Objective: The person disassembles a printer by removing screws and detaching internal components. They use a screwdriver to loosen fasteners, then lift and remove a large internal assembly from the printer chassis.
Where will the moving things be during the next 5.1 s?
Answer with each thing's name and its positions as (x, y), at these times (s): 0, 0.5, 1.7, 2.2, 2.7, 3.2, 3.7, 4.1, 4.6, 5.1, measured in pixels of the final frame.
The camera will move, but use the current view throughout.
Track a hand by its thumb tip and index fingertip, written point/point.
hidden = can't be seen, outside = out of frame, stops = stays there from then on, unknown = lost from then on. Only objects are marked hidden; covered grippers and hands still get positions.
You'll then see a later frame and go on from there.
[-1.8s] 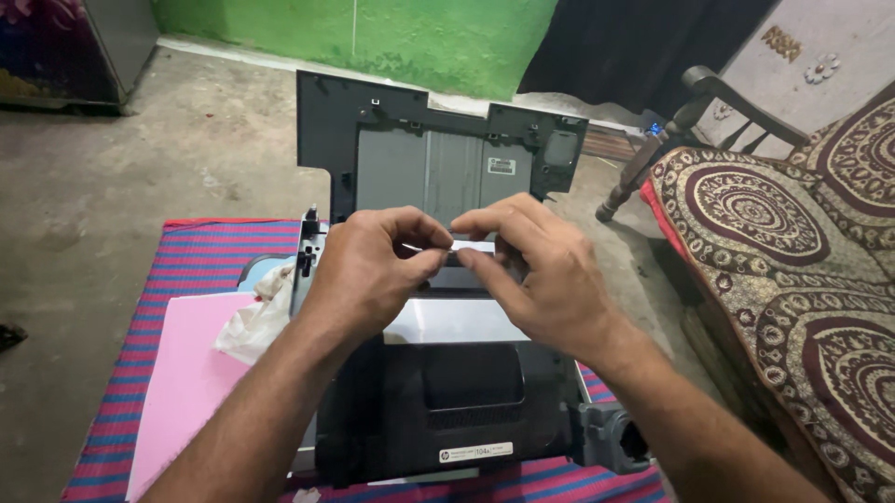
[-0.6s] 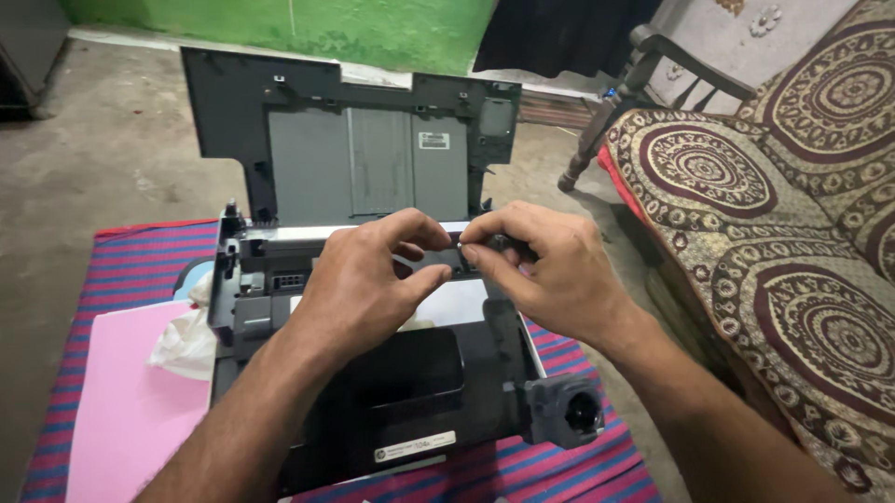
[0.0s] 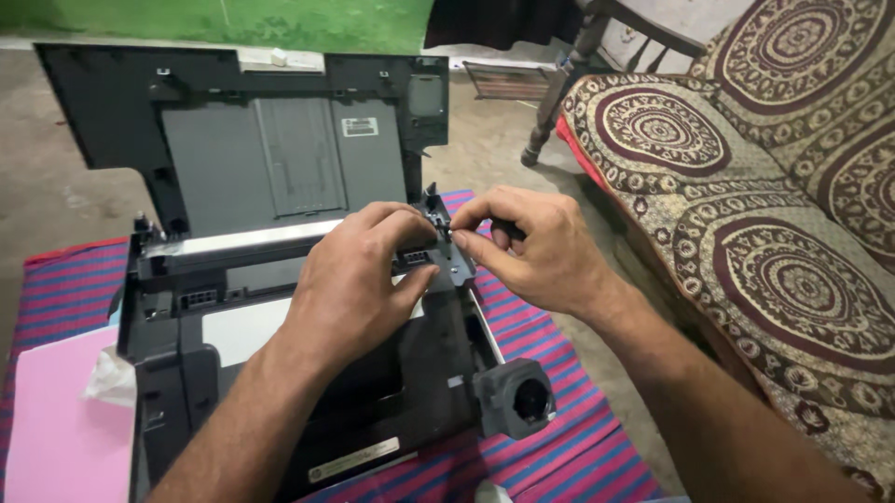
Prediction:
black-handled screwdriver with red shaft: (505, 229) (552, 247) hidden hidden hidden hidden hidden hidden hidden hidden
small metal screw: (452, 232) (507, 255) hidden hidden hidden hidden hidden hidden hidden hidden
left hand: (431, 276)/(429, 242) (489, 283)/(493, 246) (481, 299)/(479, 280) (482, 294)/(480, 274) (475, 298)/(475, 285) (485, 291)/(486, 276) (490, 287)/(489, 264) (484, 272)/(487, 249) (382, 285)/(381, 255) (267, 307)/(249, 268)
right hand: (462, 239)/(459, 223) (520, 263)/(515, 250) (484, 310)/(479, 303) (458, 320)/(454, 316) (457, 330)/(451, 325) (449, 332)/(444, 317) (458, 310)/(455, 300) (470, 290)/(468, 283) (492, 292)/(484, 281) (476, 261)/(482, 254)

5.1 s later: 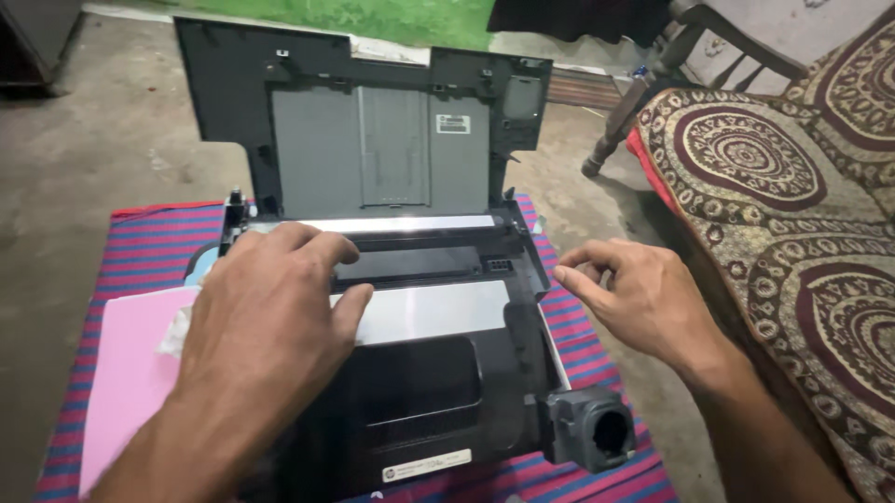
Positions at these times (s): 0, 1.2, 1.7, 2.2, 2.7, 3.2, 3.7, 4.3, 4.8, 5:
black toner cartridge assembly: (413, 352) (402, 353) (416, 356) (418, 359) (427, 370) (414, 366) stops
black-handled screwdriver with red shaft: hidden (646, 363) (677, 401) (664, 408) (651, 413) (636, 408) (642, 400) (620, 328) (603, 272) (613, 273)
left hand: (360, 297)/(346, 256) (378, 375)/(316, 314) (345, 384)/(332, 332) (351, 388)/(341, 349) (372, 371)/(361, 343) (375, 348)/(311, 298) (376, 349)/(293, 293) (369, 345)/(298, 291) (369, 344)/(304, 296) (364, 341)/(309, 306)
right hand: (561, 275)/(565, 268) (473, 338)/(501, 306) (472, 375)/(542, 373) (477, 380)/(542, 379) (473, 368)/(533, 374) (463, 365)/(516, 350) (465, 348)/(517, 347) (593, 252)/(574, 239) (613, 243)/(617, 228) (625, 248)/(628, 238)

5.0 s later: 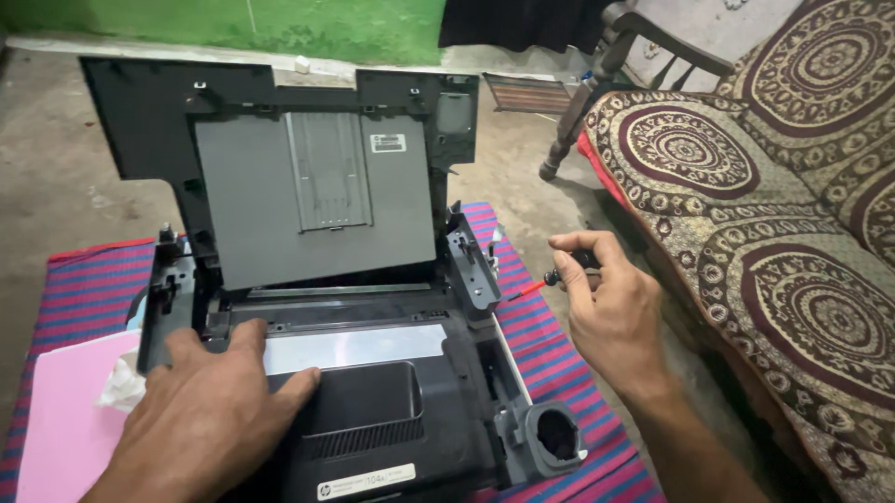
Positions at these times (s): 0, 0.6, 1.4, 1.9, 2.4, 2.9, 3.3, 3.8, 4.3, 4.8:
black toner cartridge assembly: (357, 391) (352, 392) (333, 392) (362, 384) stops
black-handled screwdriver with red shaft: (551, 278) (545, 288) hidden hidden hidden hidden (476, 375) hidden hidden hidden
left hand: (309, 373)/(251, 342) (302, 371)/(242, 333) (282, 385)/(230, 338) (328, 368)/(303, 310) (476, 365)/(467, 312) (501, 357)/(492, 308) (500, 364)/(509, 307) (504, 366)/(506, 313) (484, 375)/(491, 303) (437, 380)/(431, 309)
right hand: (560, 254)/(563, 243) (552, 282)/(555, 267) (503, 341)/(507, 336) (496, 350)/(502, 345) (496, 353)/(502, 348) (479, 375)/(489, 365) (476, 384)/(485, 369) (477, 366)/(485, 359) (505, 325)/(511, 320) (508, 286)/(509, 280)

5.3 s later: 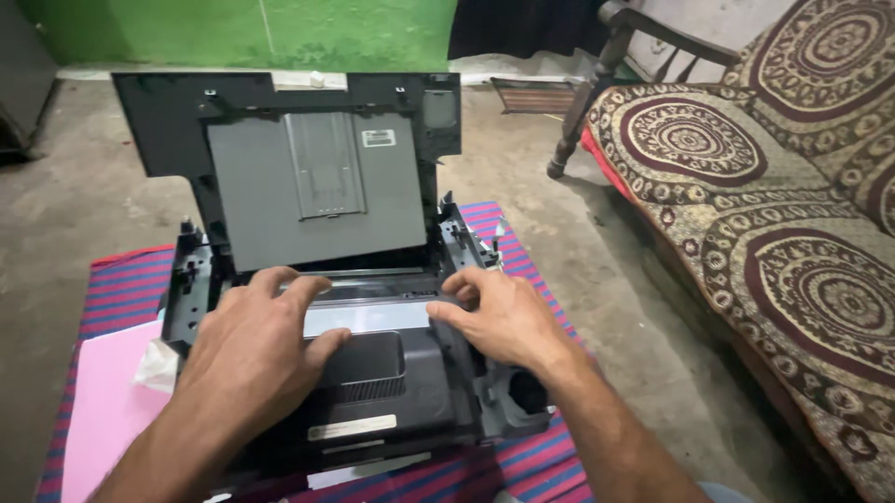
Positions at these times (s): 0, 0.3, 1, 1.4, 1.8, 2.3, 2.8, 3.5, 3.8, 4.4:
black toner cartridge assembly: (357, 356) (349, 357) (343, 359) (346, 373) (351, 383) (350, 388) (348, 383) (344, 378) stops
left hand: (338, 338)/(321, 280) (285, 352)/(229, 308) (303, 362)/(188, 313) (317, 395)/(181, 343) (325, 414)/(190, 365) (329, 414)/(194, 355) (323, 408)/(204, 345) (251, 366)/(225, 331) (248, 361)/(231, 327) (216, 360)/(227, 326)
right hand: (428, 309)/(449, 285) (415, 330)/(458, 289) (385, 347)/(430, 301) (405, 366)/(450, 279) (399, 375)/(436, 280) (402, 386)/(440, 283) (408, 373)/(420, 297) outside/(350, 429) outside/(344, 428) outside/(336, 426)

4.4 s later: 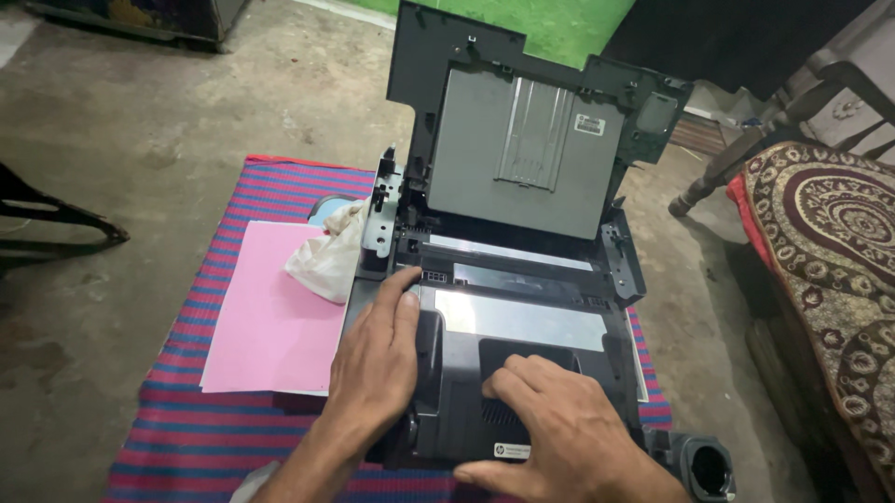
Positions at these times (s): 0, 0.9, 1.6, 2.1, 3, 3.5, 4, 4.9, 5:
left hand: (406, 295)/(410, 265) (417, 432)/(373, 369) (419, 438)/(371, 383) (415, 440)/(379, 367) (429, 330)/(389, 330) (424, 303)/(393, 288) (422, 301)/(402, 292) (416, 354)/(384, 340) (417, 354)/(387, 346)

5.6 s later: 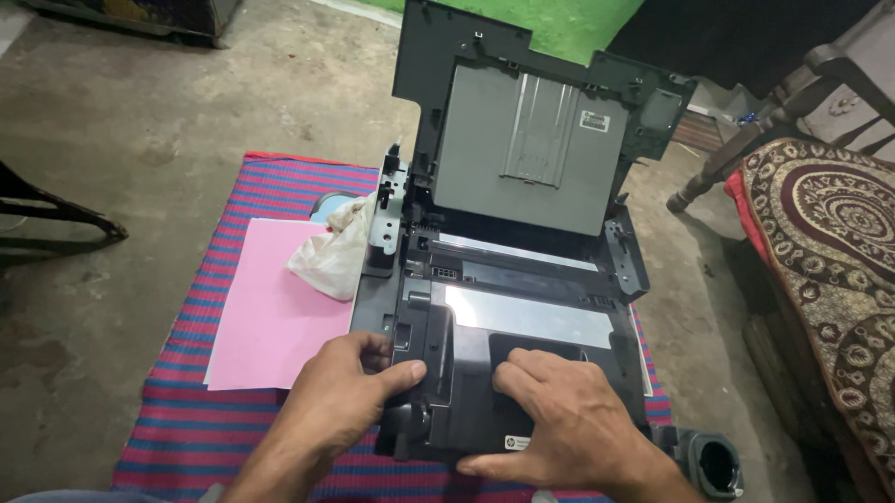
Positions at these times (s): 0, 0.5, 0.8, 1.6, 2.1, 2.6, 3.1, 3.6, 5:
black toner cartridge assembly: (523, 351) (523, 352) (526, 356) (508, 363) (514, 361) (510, 358) (502, 333) (489, 328) (470, 319)
left hand: (426, 365)/(395, 354) (424, 364)/(392, 348) (433, 364)/(377, 351) (420, 354)/(383, 354) (419, 351)/(380, 345) (415, 344)/(379, 341) (387, 347)/(359, 352) (370, 353)/(377, 343) (348, 330)/(342, 318)
right hand: (470, 471)/(512, 398) (472, 470)/(510, 397) (471, 475)/(517, 402) (491, 475)/(513, 386) (624, 351)/(614, 375) (621, 341)/(591, 344) (675, 320)/(632, 300) (694, 319)/(651, 259) (718, 334)/(658, 263)

